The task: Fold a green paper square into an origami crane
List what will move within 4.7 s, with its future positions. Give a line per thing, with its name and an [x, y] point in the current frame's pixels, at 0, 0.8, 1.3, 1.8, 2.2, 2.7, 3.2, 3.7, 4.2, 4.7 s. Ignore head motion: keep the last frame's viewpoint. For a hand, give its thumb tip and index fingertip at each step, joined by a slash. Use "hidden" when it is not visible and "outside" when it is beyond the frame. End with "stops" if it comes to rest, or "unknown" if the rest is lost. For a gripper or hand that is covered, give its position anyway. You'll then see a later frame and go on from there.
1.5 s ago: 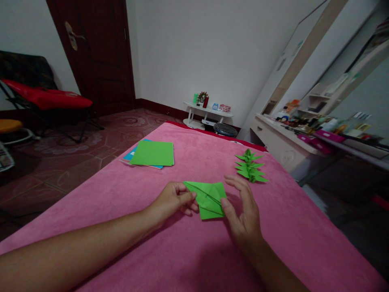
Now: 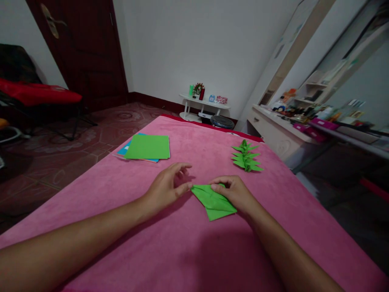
partly folded green origami paper: [214, 202] [209, 206] [219, 190] [226, 200] [216, 199] [222, 196] [210, 208] [215, 213] stops
left hand: [195, 184]/[194, 168] [202, 211]/[204, 206] [197, 169]/[199, 170] [219, 208]/[211, 198] [215, 193]/[212, 191] [214, 197]/[212, 185] [202, 217]/[208, 212] [213, 221]/[210, 215] [212, 215]/[206, 217] [210, 211]/[205, 212]
right hand: [210, 186]/[208, 187] [210, 213]/[211, 209] [227, 192]/[227, 194] [234, 191]/[225, 187] [228, 201]/[222, 192] [232, 198]/[232, 197] [215, 220]/[213, 222] [216, 220]/[217, 219] [213, 214]/[217, 220] [214, 212]/[216, 216]

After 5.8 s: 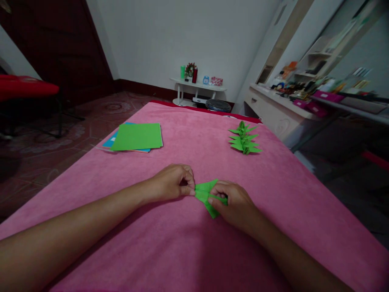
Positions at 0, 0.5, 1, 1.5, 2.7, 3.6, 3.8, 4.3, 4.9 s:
partly folded green origami paper: [208, 196] [208, 197] [208, 196] [208, 196] [211, 195] [214, 197] [218, 198] stops
left hand: [196, 192]/[193, 193] [194, 189]/[191, 191] [193, 190]/[191, 192] [196, 195]/[194, 194] [197, 190]/[194, 194] [204, 197]/[210, 202] [202, 197]/[210, 202] [201, 196]/[213, 200] [207, 202]/[219, 206]
right hand: [212, 198]/[215, 202] [210, 198]/[215, 202] [211, 198]/[217, 202] [210, 200]/[216, 202] [215, 195]/[216, 200] [217, 197]/[215, 198] [223, 194]/[217, 187] [222, 204]/[219, 199] [223, 202]/[223, 202]

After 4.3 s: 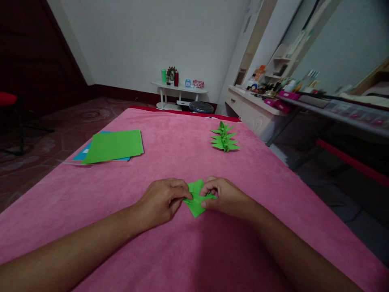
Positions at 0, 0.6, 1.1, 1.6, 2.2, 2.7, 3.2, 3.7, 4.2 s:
partly folded green origami paper: [197, 199] [198, 198] [201, 198] [200, 198] [199, 197] [192, 194] [183, 160] [188, 175] [188, 181]
left hand: [182, 198]/[194, 201] [188, 203]/[200, 205] [191, 206]/[201, 205] [192, 206]/[205, 203] [189, 202]/[190, 203] [170, 201]/[182, 203] [184, 160]/[187, 159] [191, 177]/[188, 178] [171, 156]/[189, 169]
right hand: [204, 203]/[201, 199] [205, 201]/[205, 201] [221, 195]/[217, 199] [207, 201]/[209, 188] [216, 201]/[211, 190] [193, 192]/[197, 187] [184, 166]/[184, 163] [190, 169]/[194, 173] [201, 184]/[187, 188]

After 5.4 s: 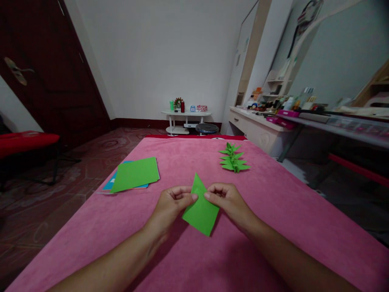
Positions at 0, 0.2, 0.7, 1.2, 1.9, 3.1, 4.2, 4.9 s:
partly folded green origami paper: [201, 209] [200, 212] [205, 226] [206, 222] [197, 201] [197, 215] [197, 227] [198, 233]
left hand: [200, 196]/[198, 192] [199, 194]/[196, 198] [196, 193]/[192, 197] [188, 183]/[187, 180] [197, 195]/[198, 202] [194, 193]/[197, 200] [195, 192]/[200, 201] [197, 194]/[201, 203]
right hand: [205, 195]/[208, 200] [204, 196]/[206, 203] [203, 208]/[207, 213] [204, 204]/[208, 210] [206, 196]/[203, 195] [202, 195]/[206, 204] [199, 197]/[205, 206] [198, 199]/[206, 211]

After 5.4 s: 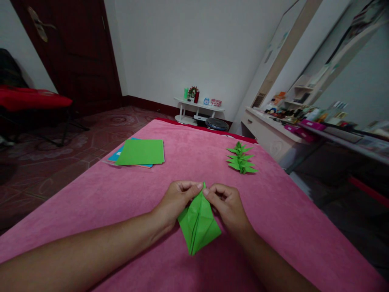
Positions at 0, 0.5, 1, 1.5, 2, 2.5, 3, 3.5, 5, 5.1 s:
partly folded green origami paper: [199, 222] [198, 227] [193, 235] [207, 215] [204, 195] [202, 197] [200, 190] [197, 185] [200, 206] [200, 207]
left hand: [205, 185]/[206, 195] [207, 187]/[207, 193] [205, 190]/[200, 198] [213, 204]/[211, 208] [205, 188]/[205, 192] [206, 191]/[205, 191] [204, 185]/[202, 186] [200, 180]/[199, 181] [208, 202]/[207, 201] [209, 202]/[208, 202]
right hand: [203, 190]/[210, 203] [200, 195]/[209, 204] [196, 201]/[205, 210] [213, 186]/[218, 196] [210, 187]/[212, 195] [205, 193]/[205, 197] [202, 193]/[202, 197] [198, 195]/[201, 200] [208, 190]/[208, 196] [208, 189]/[209, 197]

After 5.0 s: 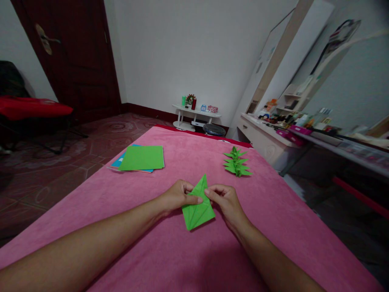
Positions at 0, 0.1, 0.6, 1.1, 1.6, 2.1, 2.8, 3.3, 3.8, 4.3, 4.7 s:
partly folded green origami paper: [198, 206] [198, 207] [197, 213] [198, 214] [201, 197] [200, 196] [201, 200] [200, 203] [201, 192] [211, 195] [210, 197]
left hand: [205, 202]/[205, 201] [206, 202]/[206, 202] [205, 209]/[205, 209] [206, 212]/[204, 211] [206, 197]/[202, 196] [205, 195]/[201, 194] [202, 188]/[201, 188] [203, 186]/[200, 190] [204, 193]/[194, 175] [201, 192]/[200, 179] [200, 185]/[201, 179]
right hand: [205, 191]/[205, 197] [205, 191]/[206, 198] [206, 189]/[207, 197] [204, 190]/[209, 199] [207, 189]/[209, 191] [206, 190]/[207, 190] [206, 190]/[209, 187] [207, 190]/[209, 190] [211, 186]/[212, 183] [212, 191]/[213, 190] [219, 192]/[213, 193]

